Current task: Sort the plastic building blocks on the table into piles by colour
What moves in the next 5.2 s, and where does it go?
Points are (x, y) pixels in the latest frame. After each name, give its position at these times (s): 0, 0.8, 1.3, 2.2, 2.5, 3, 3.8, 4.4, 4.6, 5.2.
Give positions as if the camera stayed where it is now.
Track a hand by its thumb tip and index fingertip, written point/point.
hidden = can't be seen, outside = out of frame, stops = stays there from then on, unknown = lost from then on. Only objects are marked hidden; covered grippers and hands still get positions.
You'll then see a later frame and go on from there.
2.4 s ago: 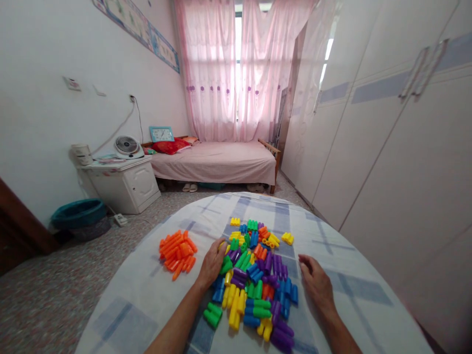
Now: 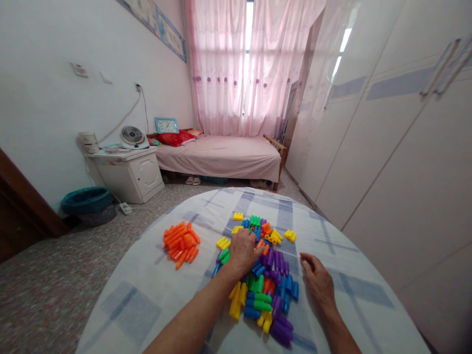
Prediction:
orange block: (263, 248) (251, 238) (196, 228) (200, 229) stops
orange block: (266, 228) (266, 228) (266, 228) hidden hidden (253, 224) (161, 246) stops
left hand: (261, 245)/(256, 244) (247, 237)/(248, 235) (194, 226)/(195, 227) (284, 241)/(279, 234) (272, 230)/(272, 230) (248, 227)/(251, 226) (247, 227)/(247, 226) (264, 237)/(258, 229) (263, 238)/(259, 233) (260, 235)/(261, 236)

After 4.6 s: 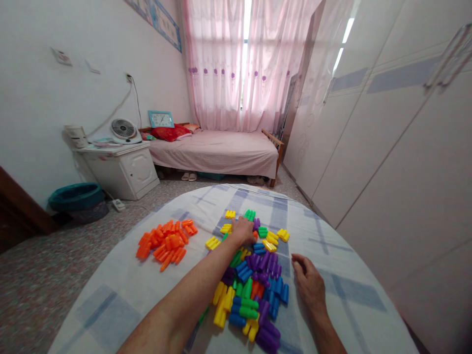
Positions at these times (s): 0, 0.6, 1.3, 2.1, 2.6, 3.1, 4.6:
orange block: (255, 235) (254, 234) (197, 213) (186, 225) hidden hidden hidden
left hand: (255, 238)/(251, 232) (252, 234)/(253, 236) (198, 218)/(201, 215) (206, 246)/(211, 238) (232, 218)/(235, 218) unknown

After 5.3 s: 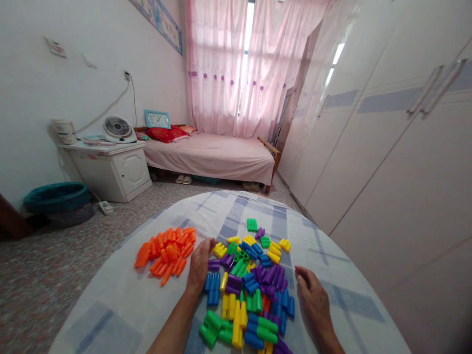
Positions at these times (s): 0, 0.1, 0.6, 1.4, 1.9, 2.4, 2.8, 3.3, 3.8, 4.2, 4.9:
yellow block: (285, 245) (285, 245) (285, 245) (285, 245) (280, 247) (300, 247) (312, 251) stops
yellow block: (274, 254) (274, 254) (274, 254) (274, 254) (274, 254) (274, 254) (277, 256) (296, 249) stops
right hand: (298, 275)/(293, 270) (297, 273)/(294, 267) (255, 226)/(257, 219) (244, 256)/(238, 243) (280, 251)/(278, 245) (295, 248)/(296, 240) (273, 257)/(271, 254) (295, 251)/(293, 244) (269, 253)/(267, 244) (270, 253)/(266, 247) (254, 252)/(247, 245)

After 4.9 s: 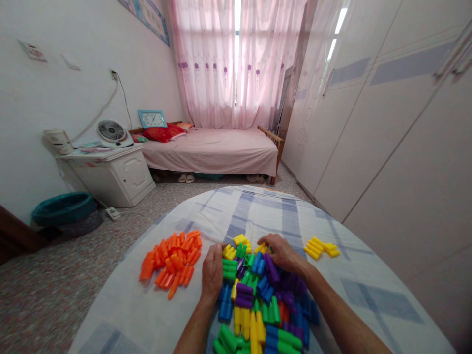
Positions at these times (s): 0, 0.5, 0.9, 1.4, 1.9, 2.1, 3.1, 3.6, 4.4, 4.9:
heap of mixed-colour blocks: (262, 290) (262, 290) (262, 290) (262, 290) (262, 290) (262, 290) (262, 290) (262, 290) (263, 302) (265, 307)
yellow block: (260, 248) (300, 238) (303, 235) (307, 233) stops
yellow block: (240, 240) (240, 240) (240, 240) (240, 241) (275, 227) (291, 233) stops
yellow block: (229, 253) (229, 253) (229, 253) (229, 253) (229, 253) (229, 253) (235, 251) (299, 235) (301, 240) (301, 240)
left hand: (221, 246)/(230, 247) (220, 246)/(229, 247) (221, 246)/(230, 248) (223, 245)/(230, 245) (222, 246)/(231, 247) (222, 245)/(231, 247) (224, 245)/(231, 242) (224, 244)/(233, 245) (227, 251)/(232, 249) (242, 276)/(244, 264)
right hand: (266, 252)/(258, 245) (306, 236)/(301, 232) (288, 234)/(283, 227) (246, 248)/(239, 238) (279, 230)/(274, 226) (301, 232)/(297, 226) (242, 251)/(233, 250) (302, 234)/(299, 229) (301, 273)/(297, 261) (290, 273)/(280, 260)

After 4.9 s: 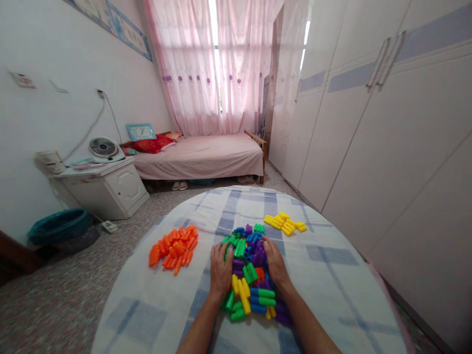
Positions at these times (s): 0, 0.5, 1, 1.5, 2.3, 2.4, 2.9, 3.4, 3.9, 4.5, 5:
heap of mixed-colour blocks: (249, 270) (245, 275) (245, 274) (242, 251) (246, 256) stops
pile of orange blocks: (174, 248) (174, 248) (174, 248) (174, 248) (174, 248) (174, 248) (174, 248) (180, 245) (184, 240) stops
left hand: (230, 251)/(232, 244) (223, 252)/(227, 243) (241, 316)/(237, 273) (238, 250)/(230, 234) (223, 245)/(225, 237) (222, 245)/(225, 237) (216, 239)/(216, 231) (174, 240)/(161, 237) (187, 244)/(173, 235) (202, 255)/(195, 241) (219, 279)/(218, 263)
right hand: (265, 243)/(259, 237) (252, 275)/(251, 251) (257, 316)/(259, 274) (244, 250)/(248, 231) (263, 233)/(260, 227) (267, 233)/(264, 227) (290, 245)/(286, 241) (284, 246)/(283, 242) stops

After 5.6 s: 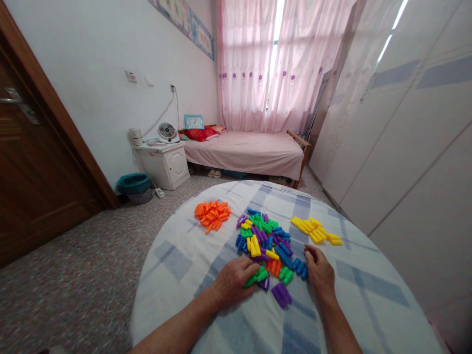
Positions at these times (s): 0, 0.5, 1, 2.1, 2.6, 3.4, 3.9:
green block: (250, 280) (245, 276) (251, 281) (247, 282) (221, 255) (187, 248) (187, 248)
green block: (260, 274) (256, 276) (261, 279) (259, 282) (258, 281) (258, 281) (257, 284)
left hand: (256, 285)/(261, 273) (246, 279)/(256, 266) (260, 291)/(261, 275) (258, 291)/(257, 277) (227, 252)/(229, 247) (247, 276)/(253, 268) (257, 292)/(265, 272)

